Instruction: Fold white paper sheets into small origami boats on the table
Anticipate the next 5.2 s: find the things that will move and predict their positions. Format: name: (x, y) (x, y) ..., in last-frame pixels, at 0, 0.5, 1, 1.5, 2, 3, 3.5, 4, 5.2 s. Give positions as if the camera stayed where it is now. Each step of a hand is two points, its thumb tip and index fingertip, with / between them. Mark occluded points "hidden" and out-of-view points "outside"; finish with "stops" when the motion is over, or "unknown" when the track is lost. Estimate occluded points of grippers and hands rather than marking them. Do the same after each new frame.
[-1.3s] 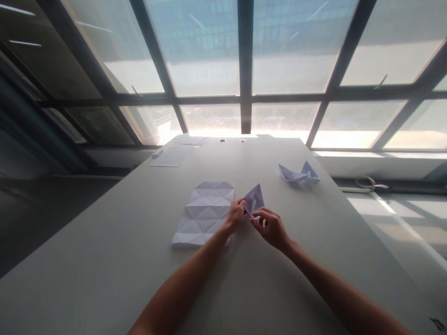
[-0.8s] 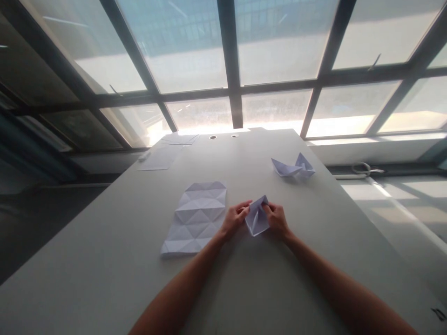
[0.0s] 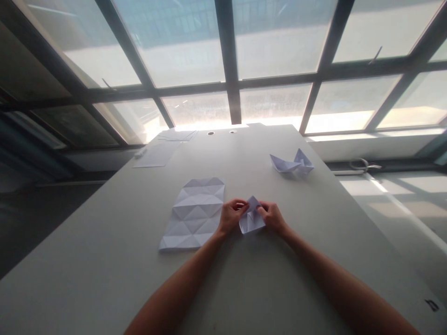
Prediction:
white origami boat paper: (251, 217) (251, 223) (252, 227) (259, 220) (247, 209) (259, 196) (261, 200) (259, 203) (239, 233)
left hand: (251, 205)/(249, 206) (253, 207)/(253, 208) (253, 207)/(250, 212) (248, 202)/(245, 207) (237, 196)/(235, 199) (248, 207)/(232, 187) (242, 202)/(239, 189) unknown
right hand: (257, 208)/(248, 206) (253, 209)/(250, 199) (255, 207)/(254, 209) (274, 193)/(272, 200) (257, 206)/(258, 196) (277, 194)/(277, 197) (281, 192)/(281, 193) (276, 196)/(275, 199) (264, 209)/(261, 206)

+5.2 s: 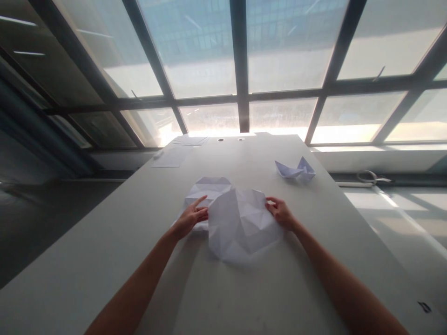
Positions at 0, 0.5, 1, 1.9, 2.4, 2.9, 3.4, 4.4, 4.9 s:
white origami boat paper: (242, 223) (241, 242) (224, 232) (202, 218) (208, 221) (208, 218) (206, 215) (202, 220) (196, 218)
left hand: (210, 210)/(209, 197) (211, 214)/(212, 215) (190, 228)/(193, 225) (173, 218)/(171, 214) (219, 196)/(221, 187) (218, 189)/(219, 183) (216, 185)/(213, 186) (237, 195)/(235, 187) (231, 194)/(231, 188)
right hand: (265, 204)/(262, 203) (261, 212)/(258, 208) (248, 194)/(248, 194) (213, 216)/(220, 202) (206, 228)/(210, 211) (197, 254)/(195, 239) (195, 247)/(197, 227) (192, 297)/(186, 269) (288, 185)/(287, 176)

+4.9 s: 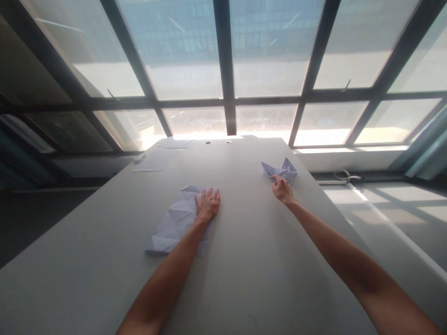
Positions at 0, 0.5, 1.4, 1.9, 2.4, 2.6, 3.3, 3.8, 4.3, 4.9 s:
white origami boat paper: (183, 221) (183, 219) (189, 214) stops
white origami boat paper: (275, 172) (266, 173) (233, 216) (236, 213) (238, 211) (240, 211) (242, 214) (244, 215) (242, 208) (238, 199)
left hand: (219, 196)/(219, 190) (217, 192)/(220, 185) (236, 201)/(234, 203) (221, 192)/(222, 194) (234, 203)/(235, 199) (234, 203)/(236, 201) (236, 205)/(239, 205) (237, 206)/(240, 204) (231, 200)/(234, 198) (226, 194)/(228, 191)
right hand: (273, 184)/(272, 176) (265, 175)/(263, 177) (239, 213)/(236, 217) (248, 201)/(248, 202) (248, 199)/(248, 200) (248, 198)/(248, 198) (249, 196)/(249, 197) (252, 194)/(251, 197) (266, 192)/(266, 194) (255, 196)/(260, 191)

